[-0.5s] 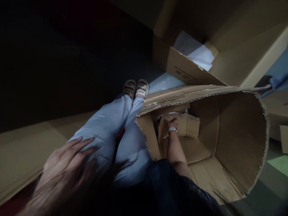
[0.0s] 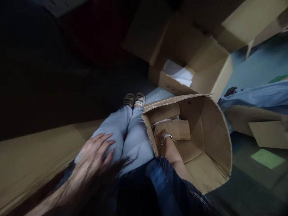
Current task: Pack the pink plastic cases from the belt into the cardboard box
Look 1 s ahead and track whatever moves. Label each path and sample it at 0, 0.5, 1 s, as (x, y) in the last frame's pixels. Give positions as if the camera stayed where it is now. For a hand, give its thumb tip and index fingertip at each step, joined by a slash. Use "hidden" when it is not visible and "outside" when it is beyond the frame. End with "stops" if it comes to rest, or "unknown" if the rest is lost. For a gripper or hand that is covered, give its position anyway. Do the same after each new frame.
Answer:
left hand: (110, 147)/(113, 142) outside unknown

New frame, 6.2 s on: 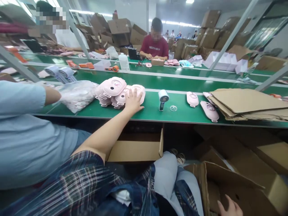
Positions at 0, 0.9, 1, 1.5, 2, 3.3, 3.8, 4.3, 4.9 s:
pink plastic case: (137, 94) (137, 94) (136, 94) (138, 92) (130, 98) (170, 158) (187, 165) (209, 174) outside
pink plastic case: hidden hidden hidden hidden hidden (214, 207) (214, 196) (214, 193) (214, 193)
left hand: (143, 107)/(142, 92) (138, 105)/(138, 93) (138, 107)/(137, 95) (137, 109)/(133, 96) (119, 103)/(135, 101) (169, 154)/(162, 151) unknown
right hand: (219, 199)/(222, 196) (142, 102)/(146, 99) unknown

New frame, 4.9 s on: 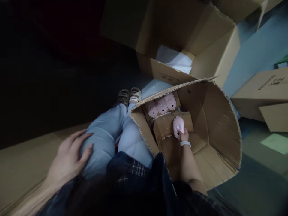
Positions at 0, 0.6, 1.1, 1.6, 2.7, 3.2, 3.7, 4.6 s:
pink plastic case: (179, 127) (184, 122) stops
pink plastic case: hidden hidden hidden hidden hidden hidden (148, 193) (175, 123)
left hand: (91, 142)/(91, 134) (93, 142)/(93, 134) (94, 142)/(94, 134) (96, 165)/(97, 147) unknown
right hand: (178, 129)/(181, 128) (177, 124)/(185, 122) (177, 123)/(185, 121) (159, 134)/(162, 130) unknown

